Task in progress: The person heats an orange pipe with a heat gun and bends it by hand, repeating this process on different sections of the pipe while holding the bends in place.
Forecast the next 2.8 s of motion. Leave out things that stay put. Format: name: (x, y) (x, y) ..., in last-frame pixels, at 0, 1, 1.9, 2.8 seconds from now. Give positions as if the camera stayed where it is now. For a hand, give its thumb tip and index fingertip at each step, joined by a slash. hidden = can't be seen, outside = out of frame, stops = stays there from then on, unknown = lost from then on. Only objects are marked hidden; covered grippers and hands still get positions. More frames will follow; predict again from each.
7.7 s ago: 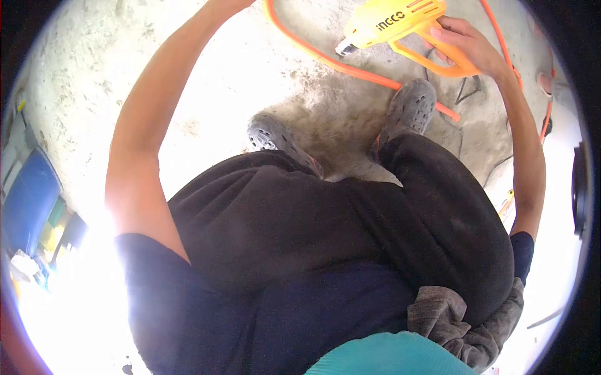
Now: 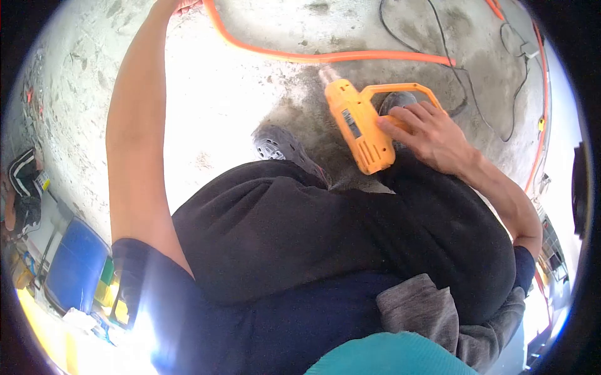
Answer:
yellow heat gun: (362, 124) (313, 18) (395, 60) (334, 131)
right hand: (406, 135)/(383, 117) outside (438, 71)/(419, 41) (389, 136)/(361, 122)

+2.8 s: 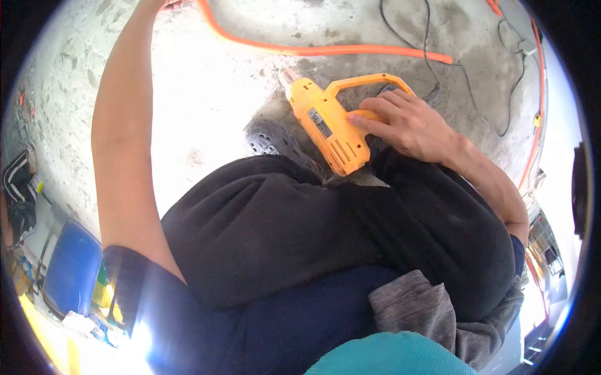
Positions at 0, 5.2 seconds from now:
orange pipe: (282, 50) outside

